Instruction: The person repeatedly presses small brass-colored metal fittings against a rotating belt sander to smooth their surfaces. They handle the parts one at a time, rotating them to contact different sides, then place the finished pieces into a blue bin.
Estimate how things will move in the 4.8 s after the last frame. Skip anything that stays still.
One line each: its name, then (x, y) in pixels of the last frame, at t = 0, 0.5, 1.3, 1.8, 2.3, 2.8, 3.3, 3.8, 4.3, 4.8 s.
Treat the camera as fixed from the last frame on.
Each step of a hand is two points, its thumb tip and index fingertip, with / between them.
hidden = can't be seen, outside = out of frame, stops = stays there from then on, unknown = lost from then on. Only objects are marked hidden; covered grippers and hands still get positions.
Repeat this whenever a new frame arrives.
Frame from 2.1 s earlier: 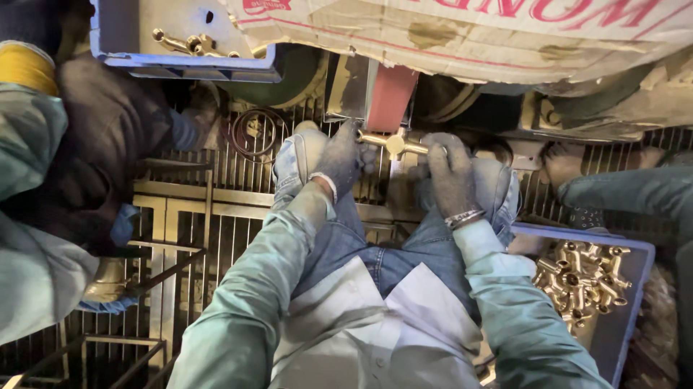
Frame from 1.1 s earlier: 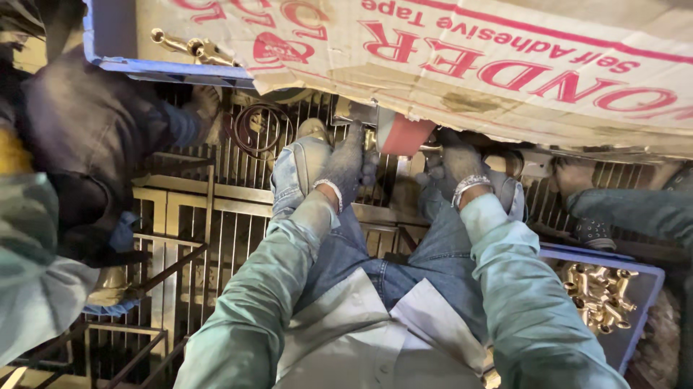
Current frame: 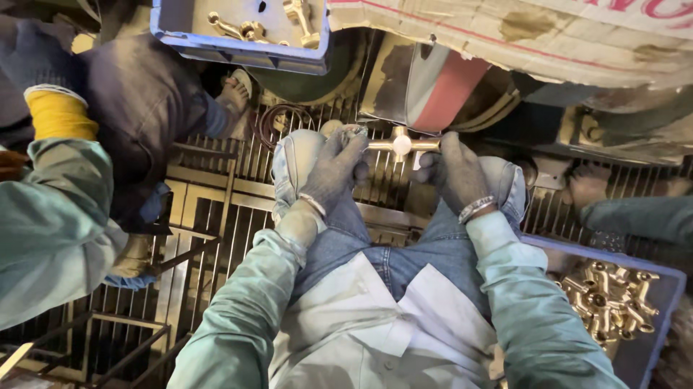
brass cross-shaped fitting: (401, 145) (401, 133) (399, 133) (429, 221) (438, 146) (433, 144) (431, 142) (458, 171) (405, 140) (404, 136)
left hand: (365, 140)/(366, 133) (369, 122)/(368, 121) (365, 117)/(370, 118) (384, 176)/(389, 175) (394, 106)/(413, 136) (391, 115)/(402, 129) (391, 112)/(401, 133) (411, 182)/(396, 141) (370, 139)/(368, 141) (372, 126)/(369, 128)
right hand: (453, 133)/(428, 145) (435, 128)/(420, 133) (451, 127)/(430, 138) (411, 241)/(410, 240) (480, 143)/(465, 143) (472, 134)/(458, 146) (457, 130)/(459, 115) (510, 172)/(500, 157) (452, 121)/(426, 134) (446, 118)/(419, 134)

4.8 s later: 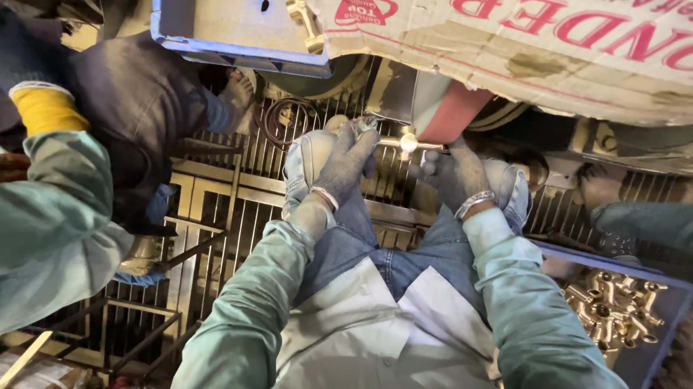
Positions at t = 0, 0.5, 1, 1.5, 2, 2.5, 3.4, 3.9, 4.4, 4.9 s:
brass cross-shaped fitting: (408, 143) (402, 134) (410, 143) (445, 192) (436, 153) (438, 153) (447, 197) (428, 152) (425, 153) (415, 151)
left hand: (376, 133)/(373, 133) (372, 110)/(373, 127) (364, 130)/(369, 138) (429, 202)/(425, 170) (430, 153)/(427, 154) (433, 156)/(427, 158) (404, 167)/(410, 171) (392, 119)/(398, 139) (390, 122)/(395, 136) (380, 125)/(387, 140)
right hand: (453, 125)/(425, 139) (443, 127)/(435, 135) (469, 142)/(446, 147) (441, 207)/(451, 172) (439, 154)/(444, 139) (441, 152)/(441, 153) (520, 195)/(484, 192) (460, 149)/(453, 149) (453, 149)/(452, 152) (445, 144)/(443, 148)

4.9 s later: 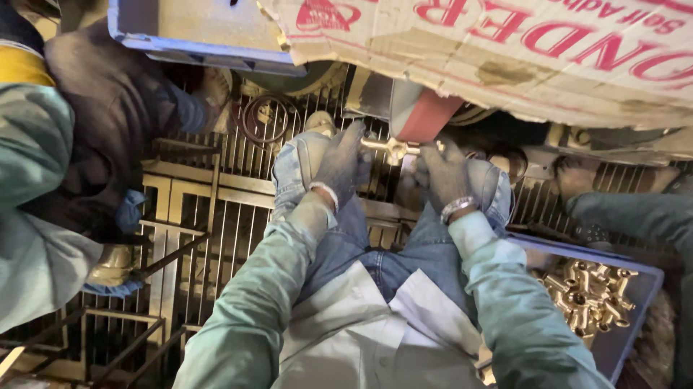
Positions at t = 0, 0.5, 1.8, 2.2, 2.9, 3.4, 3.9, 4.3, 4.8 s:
brass cross-shaped fitting: (395, 149) (409, 162) (364, 155) (258, 21) stops
brass cross-shaped fitting: hidden hidden hidden hidden (554, 369) (520, 347) (523, 355) (509, 309) (402, 243)
left hand: (359, 124)/(366, 138) (364, 145)/(370, 146) (332, 141)/(339, 145) (211, 32)/(254, 37) (364, 166)/(371, 168) (369, 166)/(376, 170) (367, 168)/(371, 170) (440, 219)/(443, 217) (365, 209)/(379, 205)
right hand: (424, 142)/(423, 145) (438, 174)/(441, 167) (395, 189)/(410, 161) (403, 174)/(404, 166) (537, 247)/(546, 229) (497, 335)/(533, 342) (526, 332)/(534, 329) (527, 316)/(503, 270) (434, 251)/(441, 203)

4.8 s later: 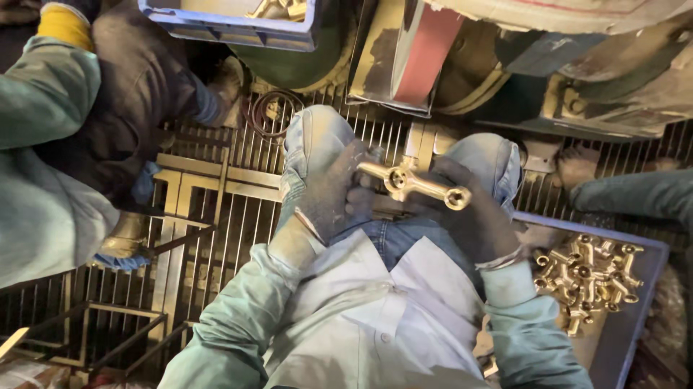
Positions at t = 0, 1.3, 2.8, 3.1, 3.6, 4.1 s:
brass cross-shaped fitting: (405, 180) (422, 110) (384, 112) (386, 107) (383, 110) (420, 125)
left hand: (369, 161)/(382, 162) (375, 86)/(388, 106) (348, 115)/(355, 118) (355, 113)/(358, 110) (381, 115)/(363, 109) (375, 117)/(385, 118)
right hand: (435, 199)/(442, 160) (460, 120)/(449, 118) (435, 115)/(423, 118) (434, 106)/(414, 106) (375, 128)/(377, 123) (456, 123)/(445, 122)

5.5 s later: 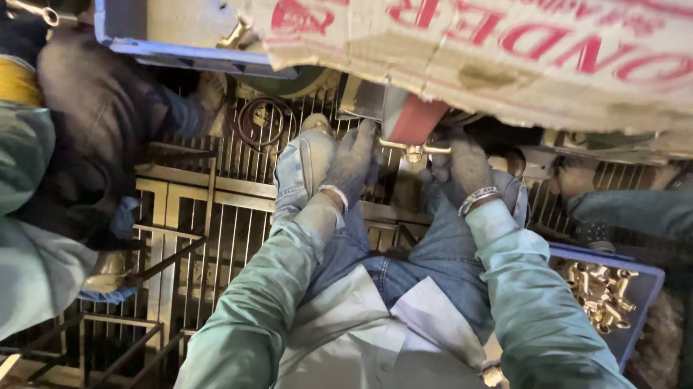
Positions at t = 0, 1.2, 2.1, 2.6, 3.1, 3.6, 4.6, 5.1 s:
brass cross-shaped fitting: (415, 150) (380, 143) (373, 133) (390, 174) (404, 211) (409, 151) (416, 147) (387, 165)
left hand: (366, 121)/(377, 143) (347, 135)/(345, 129) (341, 109)/(346, 129) (342, 188)/(350, 163) (370, 168)/(373, 175) (371, 112)/(389, 127) (373, 127)/(377, 126) (347, 163)/(344, 138)
right hand: (446, 124)/(444, 127) (418, 128)/(399, 132) (416, 128)/(408, 132) (428, 190)/(434, 166) (423, 229)/(414, 214) (453, 153)/(444, 150) (464, 127)/(441, 132) (444, 162)/(423, 158)

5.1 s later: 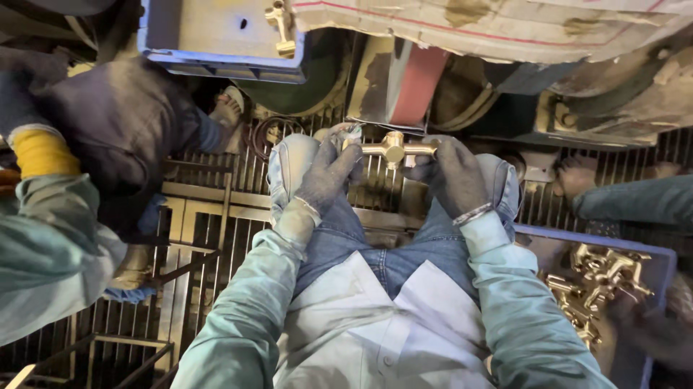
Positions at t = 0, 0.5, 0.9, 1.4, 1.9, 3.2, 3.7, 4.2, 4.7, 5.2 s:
brass cross-shaped fitting: (393, 150) (384, 135) (381, 133) (378, 131) (421, 173) (414, 143) (421, 169) (413, 155) (403, 145) (400, 146)
left hand: (356, 150)/(353, 131) (358, 132)/(351, 127) (349, 119)/(350, 125) (347, 109)/(351, 128) (376, 197)/(367, 149) (407, 146)/(402, 146) (402, 159)/(405, 155) (376, 133)/(378, 152) (367, 113)/(376, 132) (363, 121)/(371, 136)
right hand: (445, 142)/(426, 142) (415, 113)/(396, 122) (418, 125)/(404, 132) (420, 125)/(409, 134) (428, 178)/(421, 161) (415, 131)/(412, 147) (434, 155)/(413, 160) (457, 145)/(438, 150) (427, 135)/(423, 141) (425, 135)/(422, 137)

